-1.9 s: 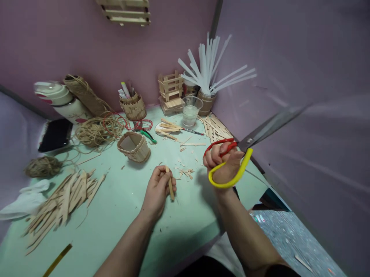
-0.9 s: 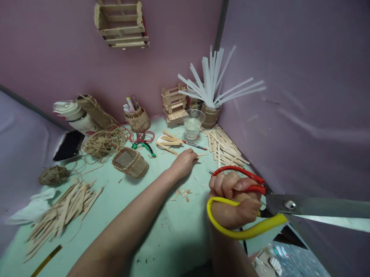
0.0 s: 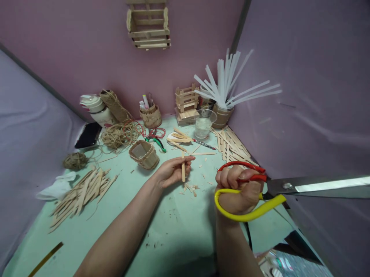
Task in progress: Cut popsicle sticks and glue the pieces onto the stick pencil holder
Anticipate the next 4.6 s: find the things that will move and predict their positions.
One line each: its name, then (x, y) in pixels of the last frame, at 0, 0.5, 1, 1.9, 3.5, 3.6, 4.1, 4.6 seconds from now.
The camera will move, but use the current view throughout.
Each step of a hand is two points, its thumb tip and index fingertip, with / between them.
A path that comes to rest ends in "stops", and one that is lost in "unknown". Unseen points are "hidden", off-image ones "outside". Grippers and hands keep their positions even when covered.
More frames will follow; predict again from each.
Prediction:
scissors with red and yellow handles: (277, 187) (257, 176) (205, 161) (199, 195) (203, 217) (203, 217) (204, 218) (207, 224)
wooden popsicle stick: (183, 169) (176, 177) (174, 172) (173, 193) (187, 220) (187, 220) (189, 219) (192, 227)
left hand: (187, 159)/(194, 158) (174, 173)/(171, 172) (171, 171)/(170, 170) (182, 181)/(181, 181) (198, 201)/(193, 203) (198, 202)/(193, 203) (197, 203)/(194, 204) (203, 212)/(198, 213)
right hand: (252, 176)/(242, 181) (228, 163)/(230, 177) (186, 165)/(198, 168) (194, 210)/(201, 214) (198, 223)/(207, 243) (198, 224)/(208, 244) (195, 226)/(208, 247) (200, 230)/(211, 252)

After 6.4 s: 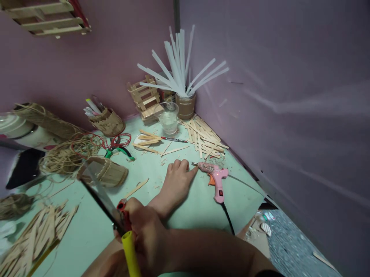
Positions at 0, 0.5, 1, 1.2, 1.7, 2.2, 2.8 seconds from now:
scissors with red and yellow handles: hidden (111, 225) (112, 229) (107, 248) (103, 252) outside outside
wooden popsicle stick: (136, 189) (136, 189) (136, 189) (136, 190) (135, 191) (135, 192) outside
left hand: (191, 175)/(199, 168) (182, 173)/(187, 171) (180, 170)/(183, 172) (161, 168)/(163, 168) (145, 171)/(149, 168) (137, 189)/(140, 188) (20, 236)/(26, 232)

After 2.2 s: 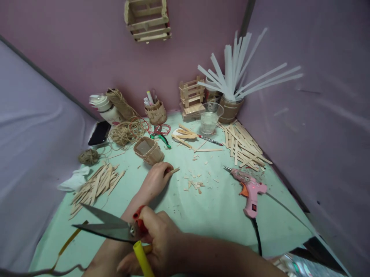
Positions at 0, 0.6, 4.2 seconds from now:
scissors with red and yellow handles: (132, 232) (143, 227) hidden
wooden popsicle stick: (172, 172) (87, 180) hidden
left hand: (171, 172)/(173, 171) (97, 174)/(99, 174) (183, 131)/(187, 131)
right hand: outside/(140, 233) (120, 260)/(138, 235) unknown

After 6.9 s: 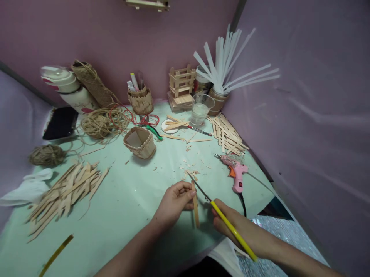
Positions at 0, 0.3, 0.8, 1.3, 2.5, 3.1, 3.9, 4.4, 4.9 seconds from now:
scissors with red and yellow handles: (211, 202) (211, 197) (213, 199) (211, 205) (211, 209) (211, 211) (212, 215) (212, 216) (214, 189)
wooden popsicle stick: (195, 205) (185, 203) (188, 198) (197, 209) (202, 220) (202, 224) (202, 229) (201, 229) (183, 200)
left hand: (198, 190)/(193, 193) (192, 184)/(192, 188) (193, 186)/(196, 187) (202, 194)/(195, 194) (207, 200)/(200, 202) (206, 202)/(201, 204) (207, 208)/(202, 211) (210, 210)/(203, 211) (193, 183)/(193, 185)
right hand: (207, 218)/(215, 219) (211, 209)/(213, 216) (211, 212)/(215, 220) (209, 225)/(217, 222) (210, 226)/(218, 232) (209, 224)/(221, 234) (209, 228)/(221, 238) (208, 228)/(223, 240) (211, 200)/(202, 202)

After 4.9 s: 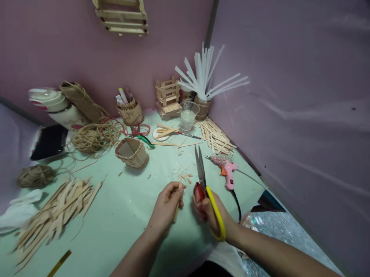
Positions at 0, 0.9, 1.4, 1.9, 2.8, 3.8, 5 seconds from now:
scissors with red and yellow handles: (204, 189) (239, 206) (224, 195) (232, 187) (256, 166) (243, 163) (216, 166)
wooden popsicle stick: (177, 204) (120, 197) (120, 197) (120, 197) (120, 197) (120, 197) (167, 179)
left hand: (185, 186)/(186, 188) (198, 138)/(196, 137) (195, 127)/(194, 129) (200, 128)/(199, 131) (175, 170)/(175, 171) (177, 164)/(177, 168) (163, 180)/(159, 179)
right hand: (201, 199)/(195, 203) (222, 193)/(193, 208) (214, 183)/(193, 201) unknown

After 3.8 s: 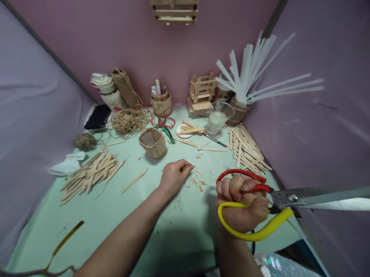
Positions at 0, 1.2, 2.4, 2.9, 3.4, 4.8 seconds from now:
scissors with red and yellow handles: (282, 199) (239, 186) (214, 204) (207, 223) (204, 224) (207, 229)
wooden popsicle stick: (135, 181) (179, 179) (188, 208) (190, 218) (190, 222) (195, 232)
left hand: (193, 166)/(191, 170) (174, 179)/(170, 176) (194, 199)/(192, 199) (197, 205)/(194, 206) (198, 207)/(195, 208) (205, 217)/(199, 218)
right hand: (256, 188)/(244, 193) (215, 180)/(221, 192) (207, 216)/(209, 223) (199, 247)/(208, 248) (198, 241)/(204, 248) (198, 236)/(209, 259)

